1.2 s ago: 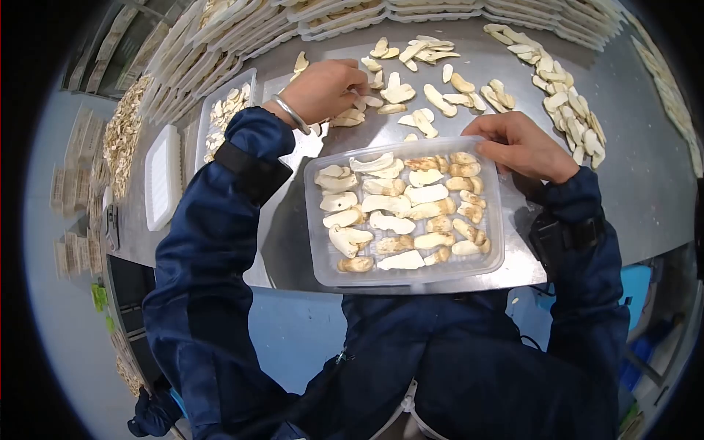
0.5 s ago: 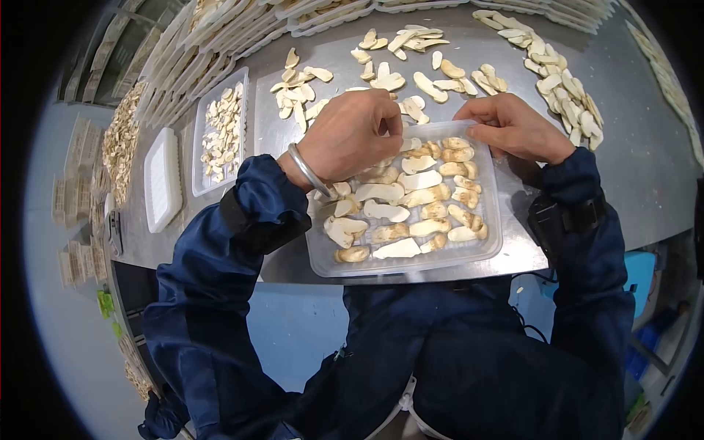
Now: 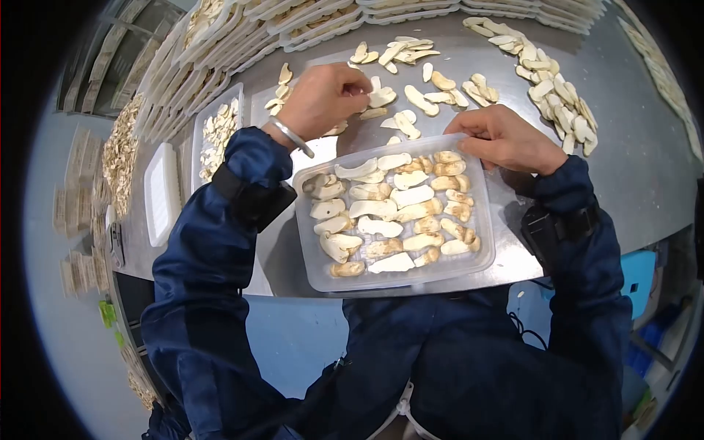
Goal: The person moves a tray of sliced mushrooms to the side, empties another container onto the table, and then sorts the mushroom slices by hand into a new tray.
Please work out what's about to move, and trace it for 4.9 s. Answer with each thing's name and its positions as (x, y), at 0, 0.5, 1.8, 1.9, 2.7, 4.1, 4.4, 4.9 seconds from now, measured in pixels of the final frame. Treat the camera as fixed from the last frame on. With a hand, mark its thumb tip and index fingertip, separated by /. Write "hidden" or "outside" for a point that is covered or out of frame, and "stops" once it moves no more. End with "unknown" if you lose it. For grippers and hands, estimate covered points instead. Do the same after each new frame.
broad white mushroom slice: (382, 98) (376, 96) (450, 158) stops
tan-edged mushroom slice: (443, 80) (443, 80) (443, 80) (444, 84) (417, 175) stops
long white mushroom slice: hidden hidden hidden hidden (381, 93) (385, 100) (452, 178) (447, 177)
left hand: (364, 100)/(363, 90) (370, 107)/(360, 92) (421, 70)/(436, 60) (431, 77)/(446, 69) (407, 178)/(397, 171) (380, 99)/(368, 96) (446, 170)/(440, 165) (429, 107)/(423, 100)
right hand: (461, 145)/(453, 146) (454, 150)/(445, 148) (463, 123)/(453, 138) stops

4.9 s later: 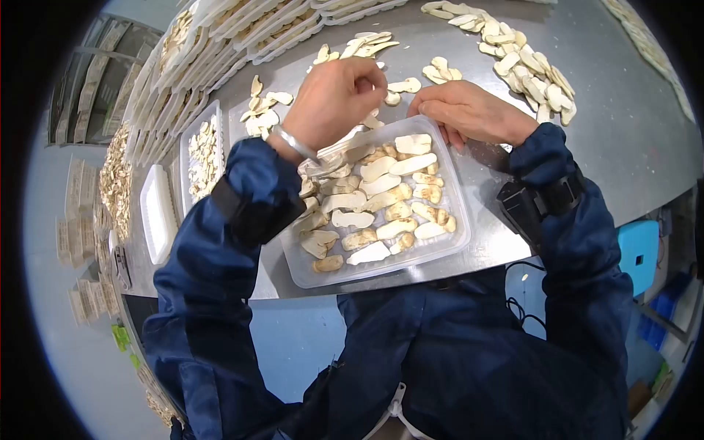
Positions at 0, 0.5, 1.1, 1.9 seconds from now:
round-capped mushroom slice: (404, 86) (406, 81) (427, 176) (423, 176)
left hand: (385, 98)/(380, 92) (397, 88)/(386, 83) (413, 172)/(403, 165) (431, 80)/(432, 64)
right hand: (422, 106)/(416, 120) (426, 108)/(427, 127) (425, 105)/(423, 122) (456, 119)/(444, 116)

